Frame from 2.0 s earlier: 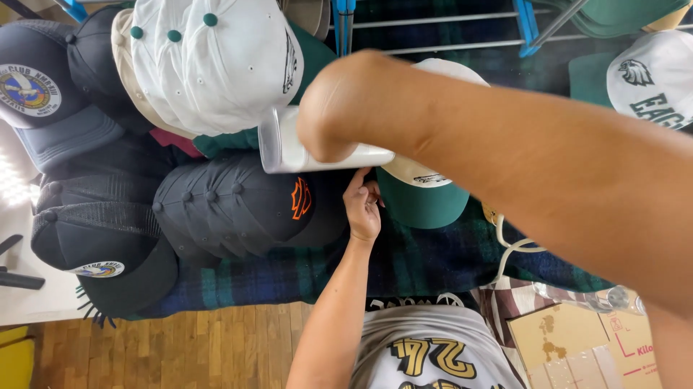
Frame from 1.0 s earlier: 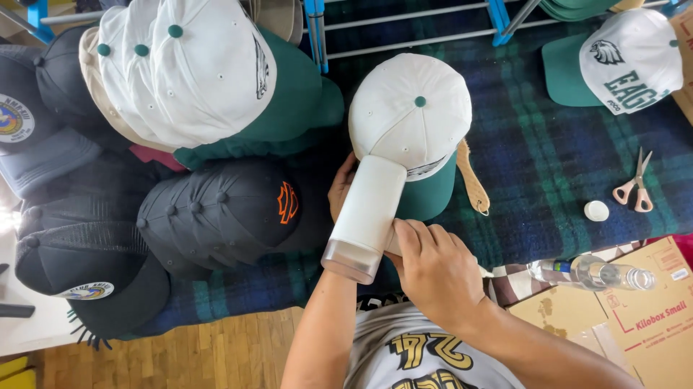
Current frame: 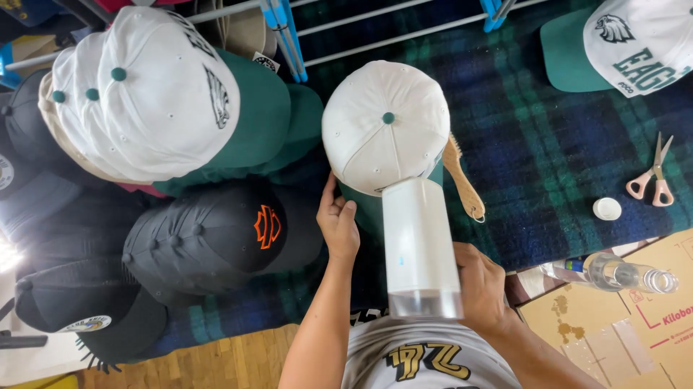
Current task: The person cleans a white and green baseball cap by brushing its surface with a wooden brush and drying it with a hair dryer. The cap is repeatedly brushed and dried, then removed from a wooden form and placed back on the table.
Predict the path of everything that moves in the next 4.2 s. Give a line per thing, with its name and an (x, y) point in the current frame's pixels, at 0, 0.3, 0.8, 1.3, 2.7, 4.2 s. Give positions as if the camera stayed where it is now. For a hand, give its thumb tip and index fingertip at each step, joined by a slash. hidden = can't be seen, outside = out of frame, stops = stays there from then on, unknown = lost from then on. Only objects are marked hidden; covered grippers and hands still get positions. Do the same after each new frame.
white handheld steamer (dryer): (420, 246) (480, 222) (511, 150) (510, 105) (512, 44) (507, 162)
right hand: (439, 267)/(451, 249) (463, 253)/(458, 242) (517, 178)/(487, 173) (528, 127)/(493, 137) (541, 60)/(508, 80) (495, 198)/(488, 191)

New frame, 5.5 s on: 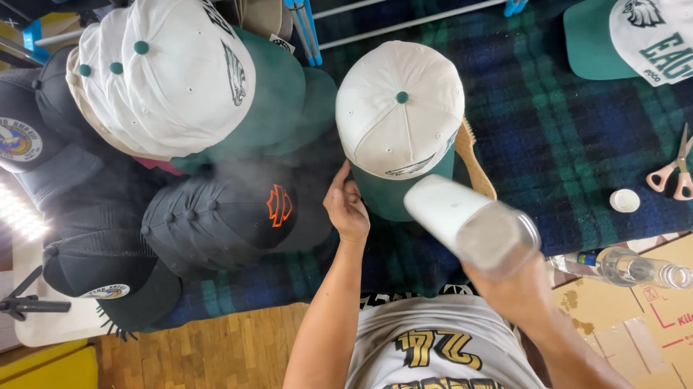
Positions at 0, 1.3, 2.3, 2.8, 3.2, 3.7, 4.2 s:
white handheld steamer (dryer): (468, 221) (520, 173) (436, 232) (512, 193) (574, 145) (578, 132) (578, 132)
wooden brush: (473, 160) (473, 160) (473, 160) (473, 160) (473, 160) (473, 160) (512, 116)
left hand: (333, 189)/(346, 164) (333, 188)/(341, 164) (329, 187)/(345, 163) (330, 190)/(339, 167) (332, 193)/(338, 169) (371, 186)/(346, 163) (373, 180)/(345, 155)
right hand: (465, 261)/(505, 221) (502, 200)/(500, 226) (447, 277)/(464, 243) (497, 222)/(499, 231) (567, 164)/(551, 172) (572, 159)/(580, 166) (509, 158)/(515, 123)

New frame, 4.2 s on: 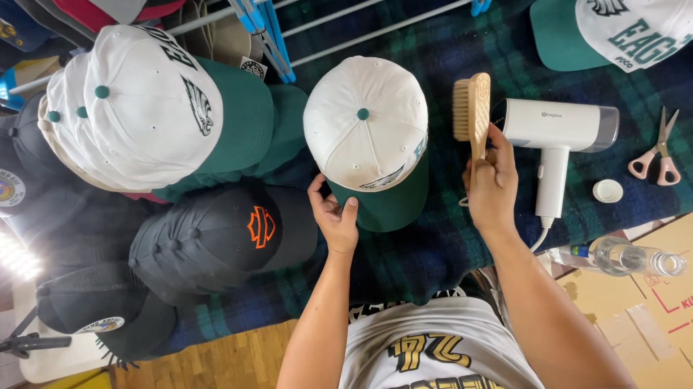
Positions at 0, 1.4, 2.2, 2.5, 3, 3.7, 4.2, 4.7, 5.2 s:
wooden brush: (476, 124) (418, 101) (386, 81) (408, 208) (284, 211) (348, 226) (356, 244) (434, 237) (466, 170)
left hand: (352, 195)/(322, 171) (348, 197)/(317, 170) (353, 200)/(324, 173) (337, 200)/(327, 175) (300, 207)/(301, 170) (314, 203)/(320, 171) (291, 211)/(322, 170) (315, 201)/(323, 173) (311, 178)/(319, 159)
right hand: (484, 162)/(487, 127) (447, 103)/(433, 89) (435, 93)/(427, 79) (448, 218)/(444, 197) (350, 216)/(321, 204) (402, 235)/(373, 218) (389, 250)/(378, 240) (464, 249)/(455, 218) (453, 158)/(452, 134)

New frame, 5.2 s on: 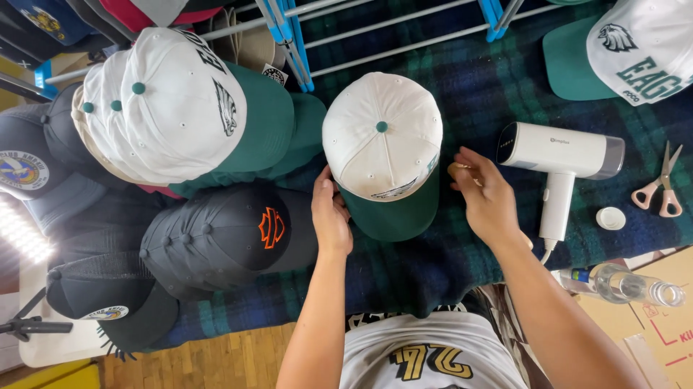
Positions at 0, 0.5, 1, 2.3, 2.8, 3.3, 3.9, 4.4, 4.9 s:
wooden brush: (476, 184) (495, 198) stops
white and green Eagles cap: (383, 153) (384, 152) (387, 147) (433, 139) (442, 150) (295, 115) (219, 99) stops
white and green Eagles cap: (626, 52) (626, 52) (626, 52) (626, 52) (626, 52) (626, 52) (626, 52) (626, 52) (680, 15)
left hand: (323, 182)/(332, 164) (324, 181)/(331, 161) (320, 165)/(326, 147) (416, 171)/(397, 103) (429, 171)/(445, 163) (228, 65)/(195, 7) (202, 82)/(145, 35) unknown
right hand: (463, 173)/(463, 150) (445, 151)/(438, 136) (445, 146)/(439, 133) (471, 187)/(464, 158) (504, 159)/(500, 139) (374, 165)/(385, 101) (280, 165)/(268, 103) (608, 54)/(638, 41) (622, 37)/outside

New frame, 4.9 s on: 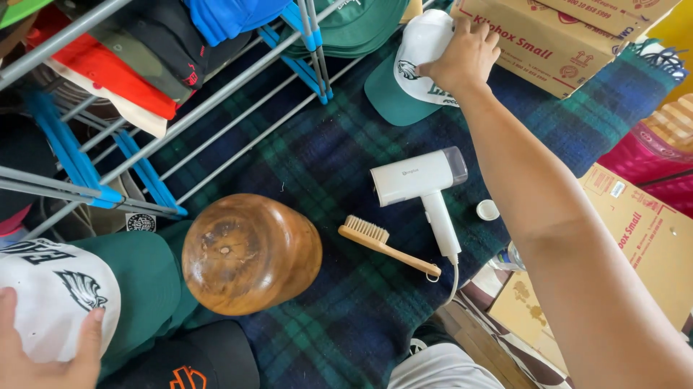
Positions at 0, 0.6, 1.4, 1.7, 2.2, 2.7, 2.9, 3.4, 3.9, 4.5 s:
white and green Eagles cap: (420, 67) (380, 98) (236, 278) (220, 272) (225, 253) (227, 297) (228, 298) (238, 283) (240, 288) (251, 274)
left hand: (99, 314)/(8, 290) (313, 244)/(247, 193) (322, 249)/(257, 201) (305, 228)/(265, 200) (160, 234)/(139, 203) (145, 271)/(162, 226) (126, 297)/(154, 226) (123, 297)/(166, 219) (159, 319)/(167, 244) (131, 262)/(182, 217)
right hand: (416, 69)/(460, 18) (427, 46)/outside (336, 265)/(319, 239) (355, 253)/(342, 228) (327, 277)/(289, 286) (317, 361)/(292, 310) (300, 251)/(260, 182) (293, 205)/(250, 177) (301, 235)/(259, 186) (246, 191)/(223, 195)

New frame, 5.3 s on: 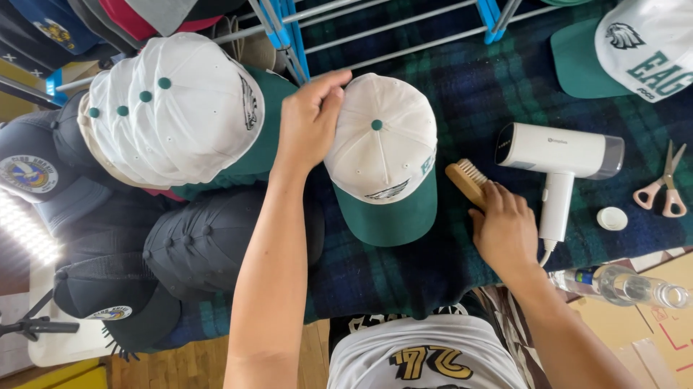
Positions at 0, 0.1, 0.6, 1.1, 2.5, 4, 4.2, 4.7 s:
wooden brush: (474, 188) (470, 185) (447, 187) (433, 195) (423, 92) (336, 213) (377, 232) (364, 240)
left hand: (338, 91)/(353, 72) (340, 100)/(350, 81) (349, 212)/(335, 192) (339, 211)/(347, 206) (359, 213)/(346, 210) (309, 224)/(338, 207) (322, 230)/(350, 209) (317, 228)/(345, 199)
right hand: (472, 212)/(487, 183) (478, 206)/(488, 180) (448, 204)/(458, 182) (445, 212)/(448, 187) (428, 124)/(410, 99) (381, 236)/(347, 213) (416, 261)/(386, 230) (402, 262)/(370, 241)

